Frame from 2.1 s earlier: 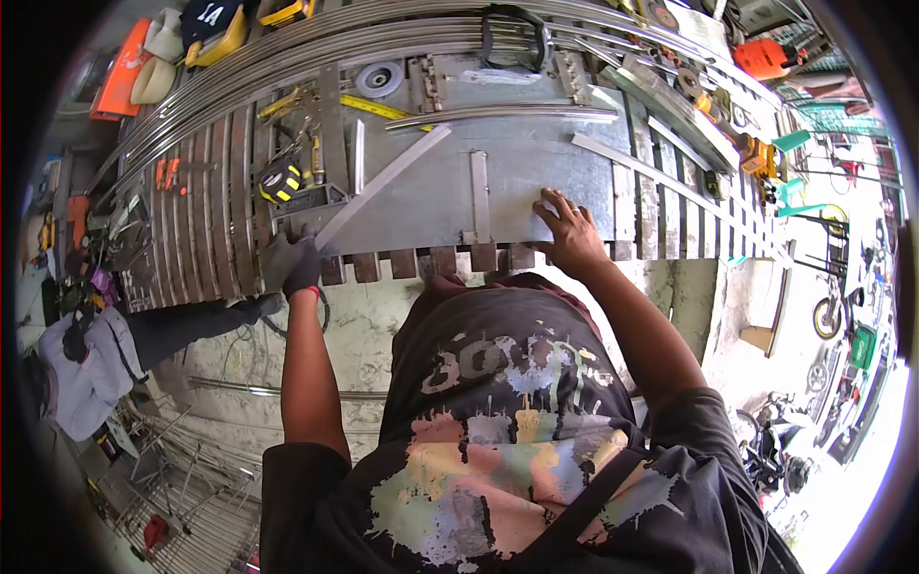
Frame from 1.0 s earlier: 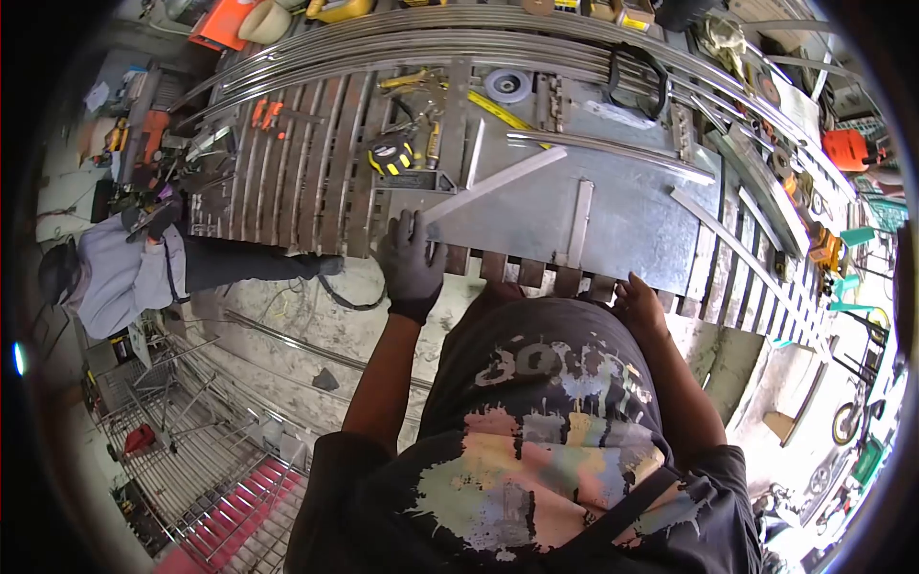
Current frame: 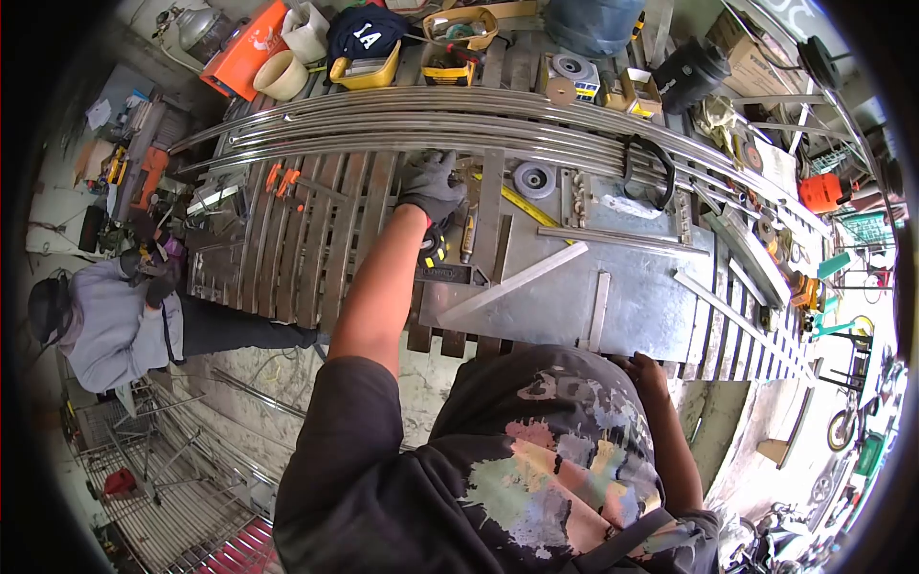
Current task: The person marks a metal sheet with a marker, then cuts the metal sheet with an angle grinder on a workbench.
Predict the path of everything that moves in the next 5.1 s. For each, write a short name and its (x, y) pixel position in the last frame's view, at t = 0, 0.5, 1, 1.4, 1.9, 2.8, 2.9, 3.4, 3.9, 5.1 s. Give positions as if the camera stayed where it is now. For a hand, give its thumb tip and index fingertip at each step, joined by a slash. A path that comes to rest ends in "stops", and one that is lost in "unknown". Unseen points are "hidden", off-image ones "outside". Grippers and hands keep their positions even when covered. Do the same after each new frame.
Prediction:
yellow and black tape measure: (434, 250) (434, 250) (434, 250) (434, 250) (416, 247) (383, 243) stops
yellow-handled locking pliers: (444, 169) (447, 170) (352, 170) stops
gray and yellow screwdriver: (470, 230) (470, 230) (470, 230) (405, 171) (384, 188) (384, 188) (384, 188) (384, 188) (384, 188) hidden
try square with black handle: (451, 274) (451, 274) (451, 274) (451, 274) (451, 274) (356, 315) (328, 316) (301, 270) (300, 242) (300, 242)
short square metal tube: (503, 248) (503, 248) (503, 248) (503, 248) (503, 248) (433, 261) (405, 276) (346, 276) (299, 277) (312, 280)
yellow ruler strip: (526, 208) (526, 208) (526, 208) (526, 208) (526, 208) (526, 208) (526, 208) (526, 208) (526, 208) (436, 158)
left hand: (459, 187)/(449, 151) (441, 191)/(427, 174) (434, 194)/(402, 173) (420, 187)/(388, 161) (430, 228)/(420, 203) (433, 276)/(418, 233) (404, 290)/(392, 245) (355, 291)/(353, 278) (337, 272)/(343, 265) (418, 161)/(419, 162)

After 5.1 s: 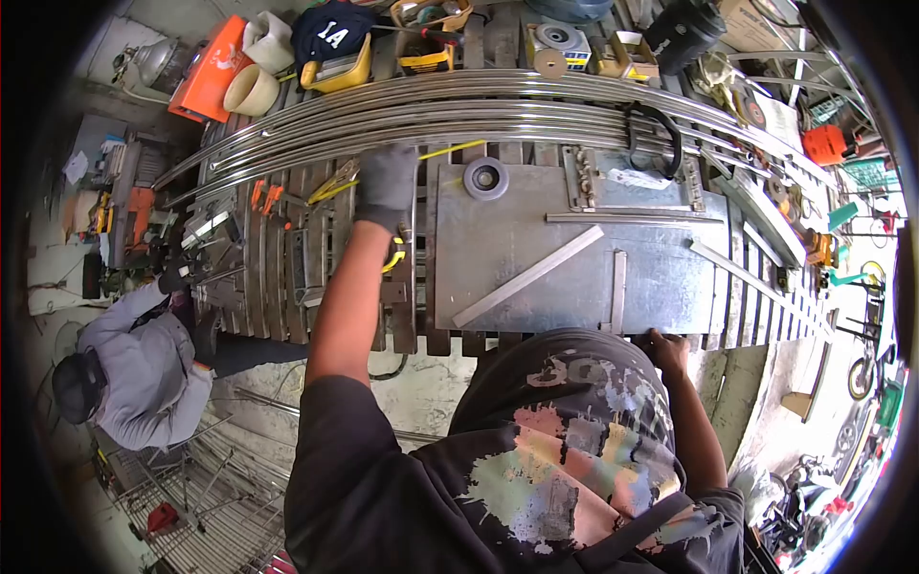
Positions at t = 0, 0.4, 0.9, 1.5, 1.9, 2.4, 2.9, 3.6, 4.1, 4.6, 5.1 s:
yellow ruler strip: (428, 155) (320, 231) stops
gray grinding disc: (485, 179) (485, 179) (420, 170) (335, 239) stops
metal plate with hinges: (636, 181) (636, 181) (636, 181) (640, 181) (632, 179) (634, 175) (588, 191) (500, 97) (503, 105) stops
long flat metal bar: (530, 274) (530, 274) (530, 274) (530, 274) (530, 274) (530, 274) (530, 274) (530, 274) (544, 261) (513, 255) (486, 246)
left hand: (409, 160)/(410, 161) (406, 190)/(389, 163) (408, 169)/(412, 164) (598, 175)/(542, 136) (587, 172)/(548, 145) (606, 172)/(594, 169) (539, 169)/(536, 162) (440, 105)/(421, 110) (555, 259)/(557, 230) (562, 310)/(552, 271) (594, 325)/(577, 297)
right hand: (652, 331)/(649, 340) (653, 330)/(653, 339) (652, 331)/(650, 341) (651, 330)/(653, 340) (657, 335)/(659, 331) (656, 334)/(657, 344) (655, 332)/(661, 320) (658, 345)/(657, 349) (663, 365)/(660, 367) (702, 359)/(699, 359) (807, 258)/(813, 246)

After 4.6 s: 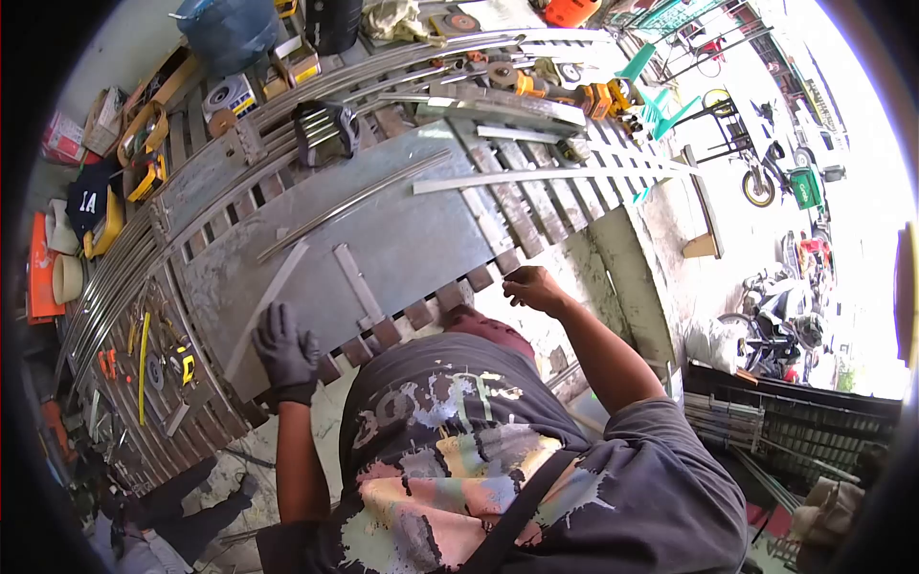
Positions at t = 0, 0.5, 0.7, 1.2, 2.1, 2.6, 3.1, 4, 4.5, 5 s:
orange cordless angle grinder: (550, 92) (550, 92) (550, 92) (543, 79) (581, 289) (564, 395) (562, 409) (548, 401) (549, 397) (543, 379)
large metal sheet: (327, 251) (327, 251) (327, 251) (327, 251) (327, 251) (330, 264) (339, 275) (337, 272) (336, 273) (323, 299)
long flat metal bar: (263, 307) (240, 320) stops
left hand: (313, 331)/(282, 304) (350, 326)/(314, 313) (385, 350)/(354, 334) (407, 419)/(375, 419) (271, 392)/(279, 389) (270, 374)/(279, 384) (293, 389)/(300, 393) (290, 382)/(292, 391) (290, 384)/(294, 392) (393, 422)/(389, 400)
right hand: (504, 285)/(507, 286) (573, 111)/(575, 96) (562, 90)/(555, 69) (550, 87)/(542, 73) (576, 299)/(578, 285) (555, 406)/(563, 393) (553, 419)/(561, 404) (540, 411)/(547, 395) (541, 407)/(546, 393) (540, 393)/(537, 366)

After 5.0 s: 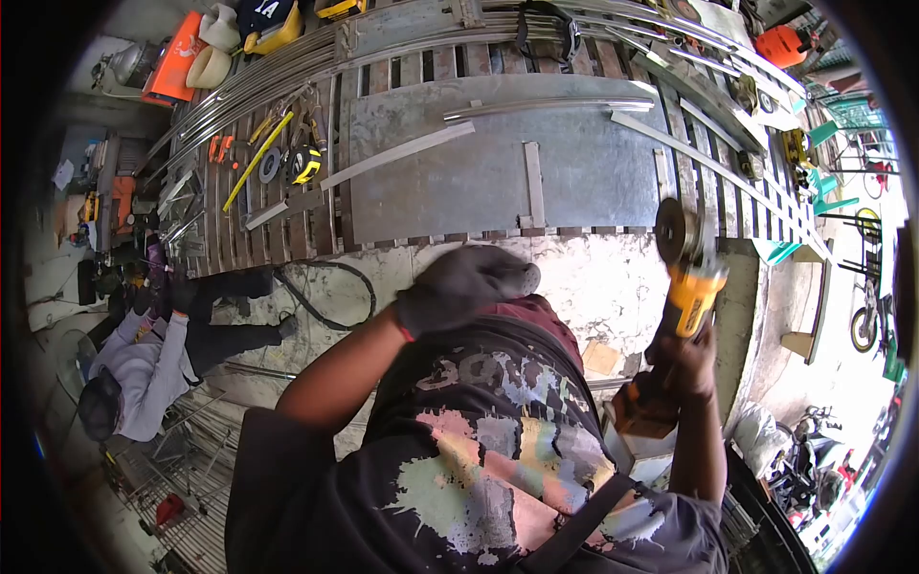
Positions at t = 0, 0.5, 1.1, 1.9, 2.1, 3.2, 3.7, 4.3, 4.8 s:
orange cordless angle grinder: (681, 319) (672, 416) (500, 442) (550, 301) (550, 297) (546, 297) (548, 292) (544, 277) (546, 272)
left hand: (526, 282)/(529, 263) (541, 514)/(570, 448) (419, 473)/(439, 432) (477, 215)/(482, 169) stops
right hand: (662, 339)/(669, 314) (800, 427)/(732, 258) outside/(561, 351) (541, 276)/(559, 272) (539, 274)/(561, 270) (535, 273)/(559, 271) (536, 268)/(558, 268) (535, 254)/(552, 254) (535, 248)/(553, 250)

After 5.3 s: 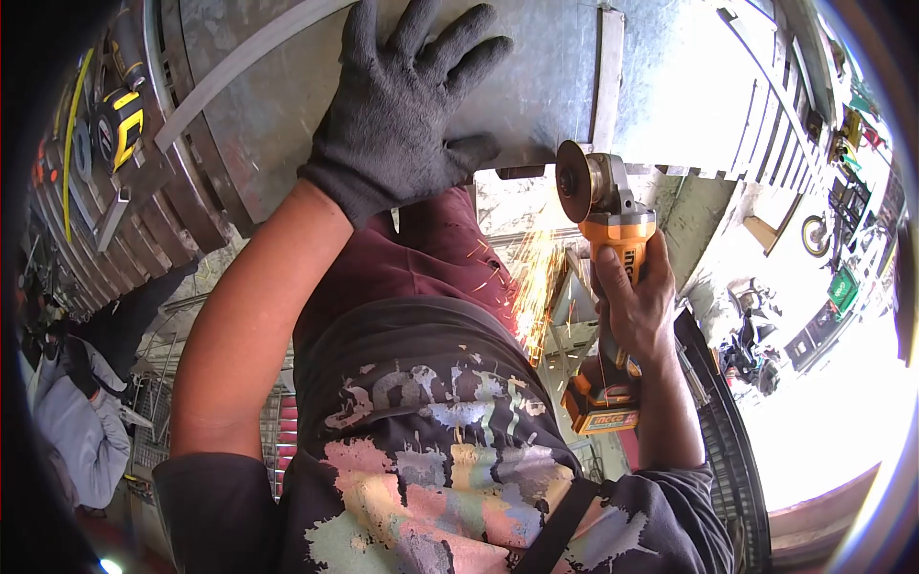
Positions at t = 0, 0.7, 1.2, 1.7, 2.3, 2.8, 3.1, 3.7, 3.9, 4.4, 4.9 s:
orange cordless angle grinder: (616, 284) (625, 254) (630, 237) (634, 216) (635, 223) (627, 251) (624, 266) (622, 284) (627, 267) (640, 229) (644, 204)
left hand: (499, 145)/(491, 46) (500, 144)/(489, 49) (503, 140)/(489, 46) (492, 136)/(494, 47) (504, 138)/(490, 44) (500, 137)/(492, 33) (500, 140)/(490, 34) (505, 107)/(511, 1) stops
right hand: (603, 248)/(615, 232) (612, 213)/(623, 199) (616, 196)/(628, 185) (620, 167)/(633, 162) (617, 176)/(633, 165) (611, 210)/(624, 201) (606, 227)/(621, 217) (605, 243)/(620, 234) (608, 224)/(625, 215) (619, 180)/(633, 174) (623, 158)/(637, 152)

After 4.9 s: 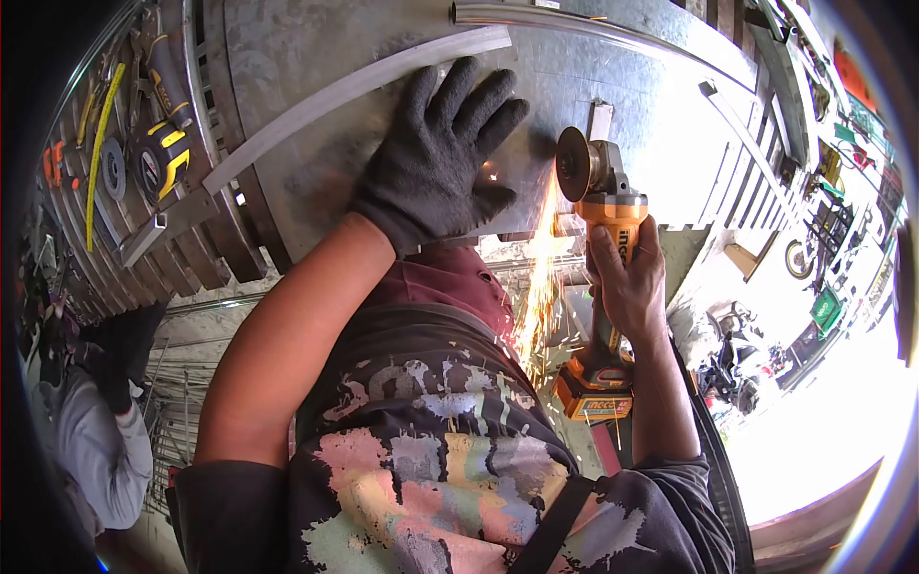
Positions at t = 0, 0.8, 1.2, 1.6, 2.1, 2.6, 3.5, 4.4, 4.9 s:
orange cordless angle grinder: (610, 267) (619, 244) (622, 233) (625, 222) (628, 205) (629, 202) (615, 257) (595, 308) (587, 329)
right hand: (596, 233)/(609, 223) (604, 205)/(617, 199) (608, 190)/(616, 189) (610, 176)/(622, 176) (611, 156)/(623, 158) (610, 153)/(622, 153) (599, 217)/(613, 211) (583, 275)/(598, 262) (573, 299)/(591, 287)

